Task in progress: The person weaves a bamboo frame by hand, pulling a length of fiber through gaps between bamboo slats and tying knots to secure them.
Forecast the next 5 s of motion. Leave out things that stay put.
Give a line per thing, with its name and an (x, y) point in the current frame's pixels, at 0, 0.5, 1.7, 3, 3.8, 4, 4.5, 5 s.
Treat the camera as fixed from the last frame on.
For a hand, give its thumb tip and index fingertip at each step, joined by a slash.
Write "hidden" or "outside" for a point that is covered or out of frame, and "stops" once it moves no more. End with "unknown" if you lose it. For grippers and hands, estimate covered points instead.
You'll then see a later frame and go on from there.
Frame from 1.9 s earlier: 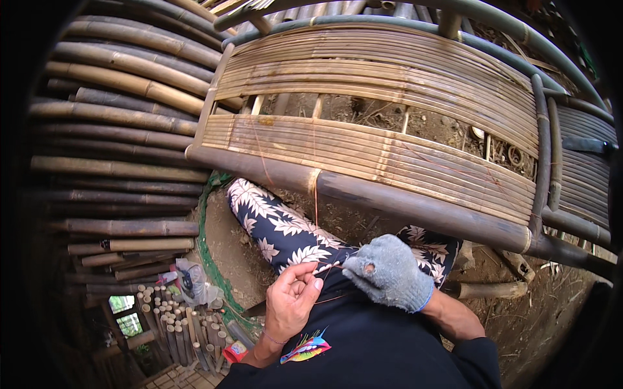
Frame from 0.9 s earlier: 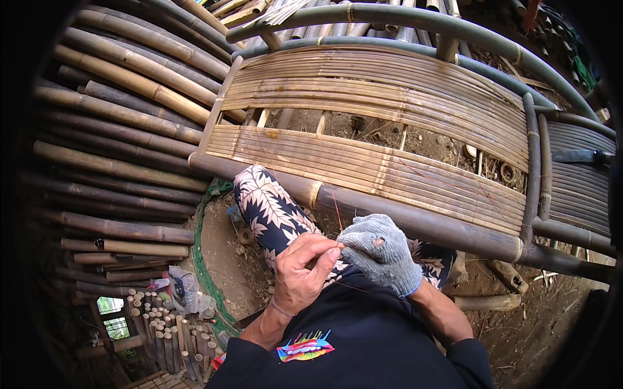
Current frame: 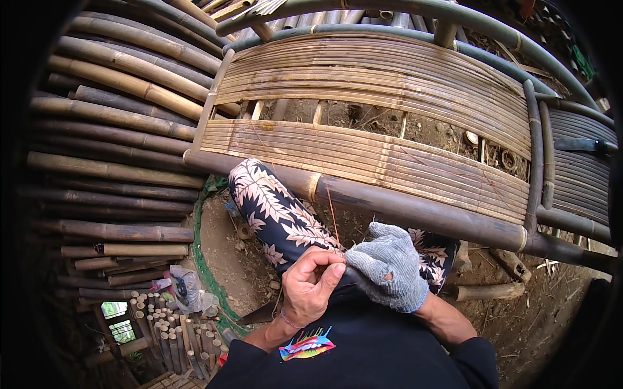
thin orange binding fiber: (339, 243) (355, 248) (349, 231) (425, 247) (445, 253) (427, 250) (416, 243) (408, 249)
left hand: (341, 267)/(340, 261) (353, 268)/(361, 259) (348, 257)/(348, 254) (457, 222)/(442, 239) (228, 257)/(224, 266) (288, 242)/(292, 234) (424, 214)/(422, 233) (393, 220)/(402, 225)
right hand: (351, 276)/(348, 255) (361, 278)/(364, 270) (360, 264)/(361, 251) (444, 259)/(437, 236) (511, 218)/(503, 225) (461, 222)/(454, 231) (407, 260)/(406, 240) (404, 254)/(394, 267)

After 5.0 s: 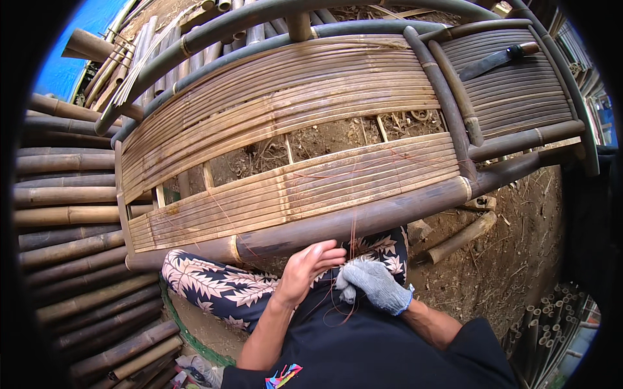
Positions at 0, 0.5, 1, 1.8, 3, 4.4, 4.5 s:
thin orange binding fiber: (349, 265) (340, 278) (337, 284) (359, 274) (340, 322) (362, 302) (377, 297)
left hand: (319, 247)/(333, 243) (289, 204)/(305, 198) (332, 237)/(347, 236) (285, 258)/(296, 264) (324, 332)/(326, 326) (355, 315)/(356, 297) (361, 312)/(362, 295)
right hand: (345, 273)/(344, 287) (353, 290)/(353, 306) (347, 291)/(350, 299) (437, 144)/(431, 133) (380, 305)/(376, 309) (370, 286)/(378, 283) (379, 297)/(396, 288)

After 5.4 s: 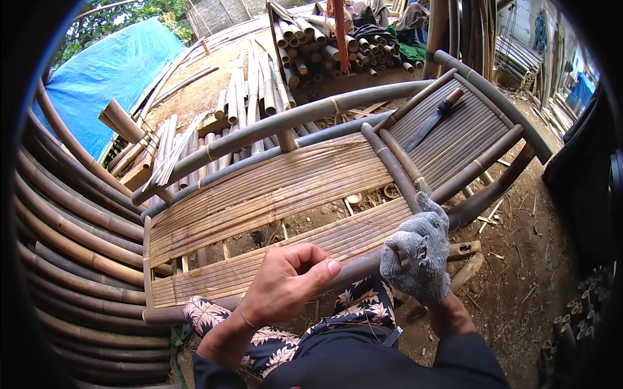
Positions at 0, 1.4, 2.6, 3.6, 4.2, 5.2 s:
thin orange binding fiber: (358, 259) (347, 249) hidden (369, 229) (362, 274) (338, 285)
left hand: (333, 266)/(335, 260) (343, 250)/(344, 252) (380, 227)/(359, 208) (369, 228)/(371, 240) (226, 372)/(228, 379) (334, 267)/(343, 278)
right hand: (386, 249)/(390, 247) (351, 254)/(352, 245) (437, 75)/(439, 77) (397, 246)/(388, 240) (410, 205)/(408, 209) (334, 314)/(335, 308)

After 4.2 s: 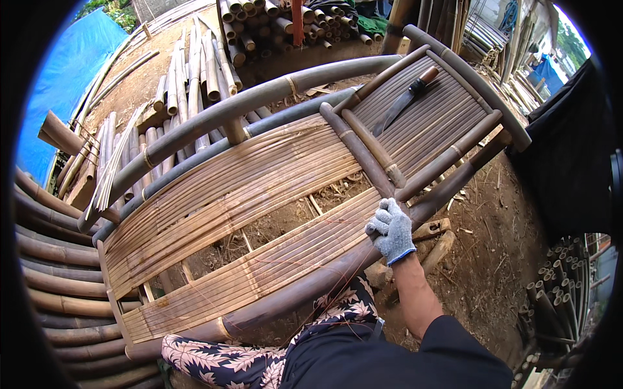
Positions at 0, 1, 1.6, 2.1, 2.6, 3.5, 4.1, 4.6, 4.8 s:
thin orange binding fiber: (341, 282) (316, 296) (303, 316) (323, 300) (317, 297) (341, 312) (316, 320) (341, 326) (343, 333)
left hand: outside (309, 279)/(320, 288) (265, 322)/(269, 317) (314, 321)/(312, 325) (319, 301)/(329, 300) (298, 300)/(304, 298) (295, 316)/(301, 317) (339, 334)/(339, 330) (336, 338)/(336, 334)
right hand: (385, 200)/(384, 206) (319, 328)/(317, 319) (357, 266)/(350, 270) (321, 318)/(312, 311) (328, 325)/(320, 327) (401, 247)/(406, 241) (443, 282)/(430, 277) (354, 335)/(347, 322) (355, 335)/(346, 318)

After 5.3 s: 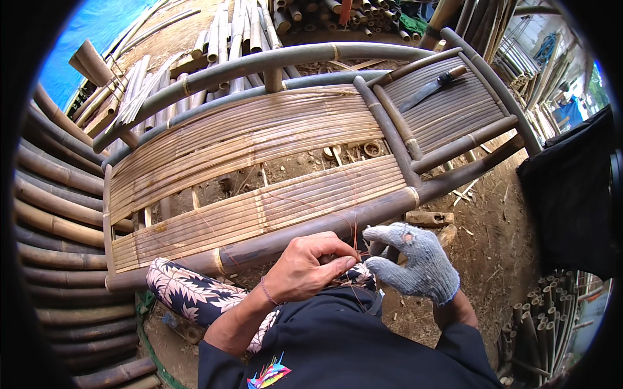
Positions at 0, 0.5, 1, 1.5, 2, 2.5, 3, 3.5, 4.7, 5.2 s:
thin orange binding fiber: (357, 253) (361, 257) (338, 246) (333, 232) (332, 250) (340, 241) (334, 236) (332, 249) (377, 265) (371, 271)
left hand: (353, 263)/(355, 260) (338, 258)/(352, 261) (332, 251)/(333, 239) (326, 237)/(325, 228) (322, 256)/(324, 252) (335, 265)/(341, 249) (328, 241)/(324, 231) (324, 256)/(327, 256) (373, 274)/(372, 265) (364, 272)/(361, 270)
right hand: (369, 263)/(370, 237) (370, 282)/(372, 275) (341, 251)/(335, 227) (336, 238)/(338, 227) (340, 257)/(336, 249) (345, 263)/(346, 247) (334, 248)/(337, 239) (343, 263)/(336, 248) (378, 283)/(378, 262) (372, 281)/(377, 260)

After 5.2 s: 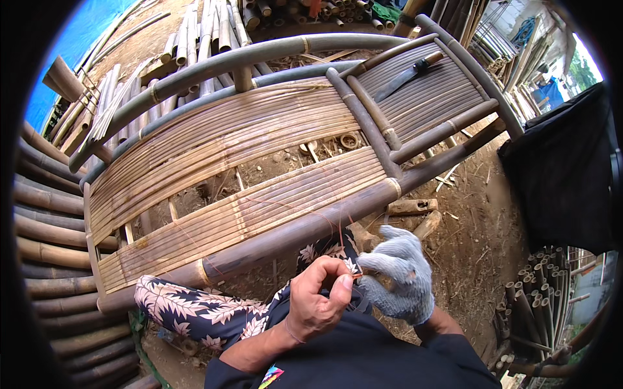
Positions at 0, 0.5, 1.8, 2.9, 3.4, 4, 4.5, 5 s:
thin orange binding fiber: (355, 274) (343, 256) (351, 261) (335, 272) (382, 155) (313, 182) (347, 160) (393, 168)
left hand: (348, 275)/(345, 274) (326, 257)/(334, 259) (343, 269)/(340, 264) (340, 348)/(347, 334) (310, 165)/(314, 153) (303, 174)/(300, 175) (312, 161)/(312, 165) (304, 156)/(304, 157)
right hand: (357, 283)/(360, 263) (353, 270)/(353, 255) (373, 259)/(373, 252) (345, 257)/(333, 265) (468, 157)/(468, 152) (322, 153)/(319, 156) (407, 150)/(408, 132) (498, 185)/(498, 195)

